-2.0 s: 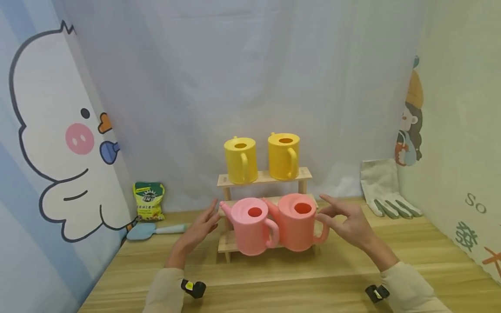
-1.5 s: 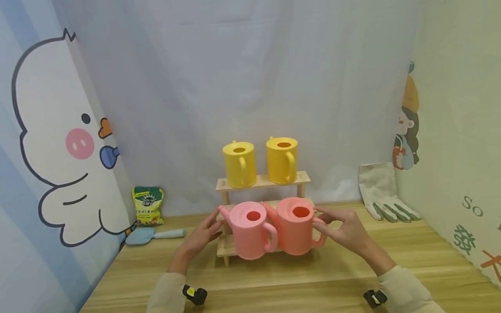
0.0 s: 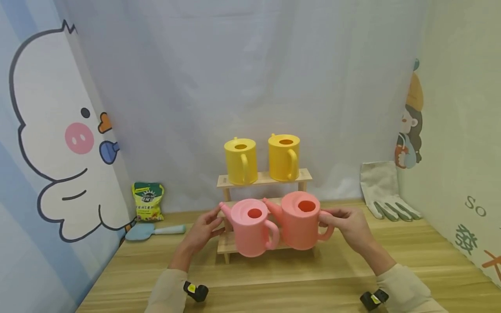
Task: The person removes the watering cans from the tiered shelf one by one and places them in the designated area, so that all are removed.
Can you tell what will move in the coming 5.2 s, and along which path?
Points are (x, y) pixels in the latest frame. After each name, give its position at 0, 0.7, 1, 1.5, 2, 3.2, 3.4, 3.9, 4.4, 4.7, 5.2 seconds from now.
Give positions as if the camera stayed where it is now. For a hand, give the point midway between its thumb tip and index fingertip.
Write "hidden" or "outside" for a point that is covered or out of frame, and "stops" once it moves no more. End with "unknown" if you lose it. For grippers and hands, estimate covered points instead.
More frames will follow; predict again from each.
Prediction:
coral pink watering can: (300, 222) (318, 206) (333, 195) (345, 186) (348, 189) (329, 204) (328, 205) (327, 204) stops
right hand: (312, 211) (332, 198) (349, 188) (357, 184) (354, 187) (327, 204) (325, 203) (323, 201) (322, 201) (329, 197) (319, 185)

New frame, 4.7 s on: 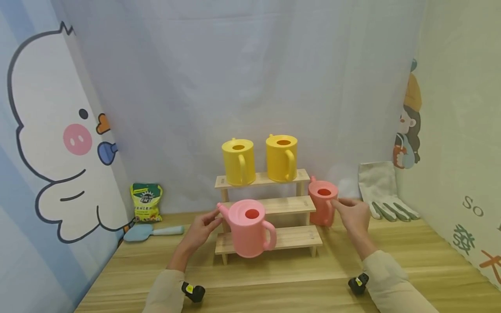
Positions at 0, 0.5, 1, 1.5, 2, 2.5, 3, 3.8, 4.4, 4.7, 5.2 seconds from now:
light pink watering can: (248, 229) (248, 229) (248, 229) (248, 229) (248, 229) (248, 228) (248, 228) (248, 229) (249, 230) (250, 227) (258, 216)
right hand: (327, 197) (316, 186) (286, 198) (264, 214) (260, 223) (259, 222) (259, 222) (258, 222) (260, 221) (262, 219) (273, 208)

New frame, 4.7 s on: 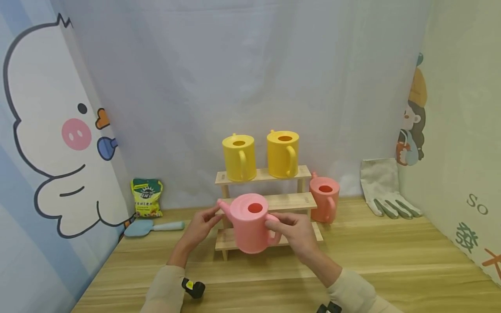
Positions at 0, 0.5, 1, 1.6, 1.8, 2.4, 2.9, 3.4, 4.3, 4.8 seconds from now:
light pink watering can: (250, 223) (259, 212) (277, 196) (341, 163) (360, 162) (369, 175) (362, 190) (358, 201) (354, 199) (349, 200)
right hand: (262, 215) (274, 204) (292, 193) (353, 164) (368, 162) (368, 176) (360, 187) (355, 198) (354, 197) (357, 193)

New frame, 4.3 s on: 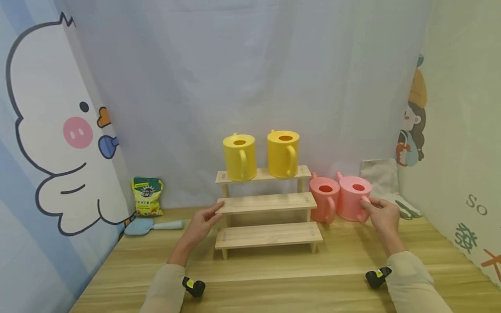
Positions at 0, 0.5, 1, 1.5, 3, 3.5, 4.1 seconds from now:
right hand: (354, 197) (357, 194) (346, 179) (322, 176) (283, 149) stops

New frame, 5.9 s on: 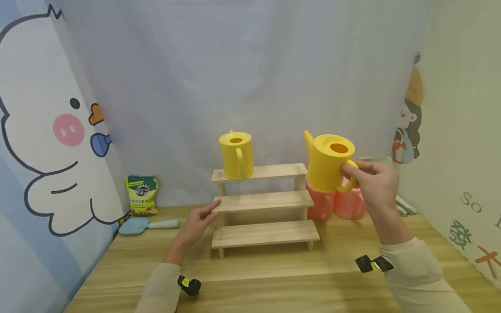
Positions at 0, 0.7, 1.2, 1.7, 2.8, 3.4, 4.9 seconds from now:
deep yellow watering can: (329, 163) (341, 192) (343, 211) (342, 225) (338, 229) (337, 229) (338, 224)
right hand: (338, 164) (349, 194) (351, 212) (348, 222) (341, 232) (341, 232) (305, 184)

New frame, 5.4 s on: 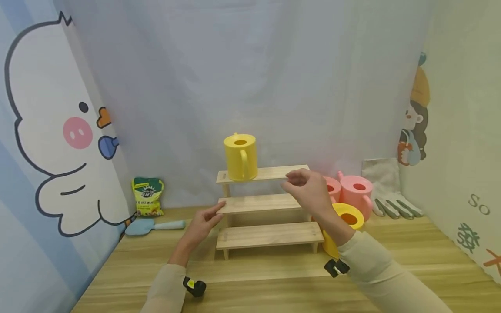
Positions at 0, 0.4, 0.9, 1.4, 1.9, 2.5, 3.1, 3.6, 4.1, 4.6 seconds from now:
light yellow watering can: (240, 157) (240, 157) (240, 157) (239, 157) (241, 157) (242, 158) (243, 159) (248, 153) (285, 150) (327, 154)
right hand: (279, 179) (258, 167) (245, 158) (238, 157) (244, 153) (246, 154) (247, 155) (253, 150) (292, 146) (337, 151)

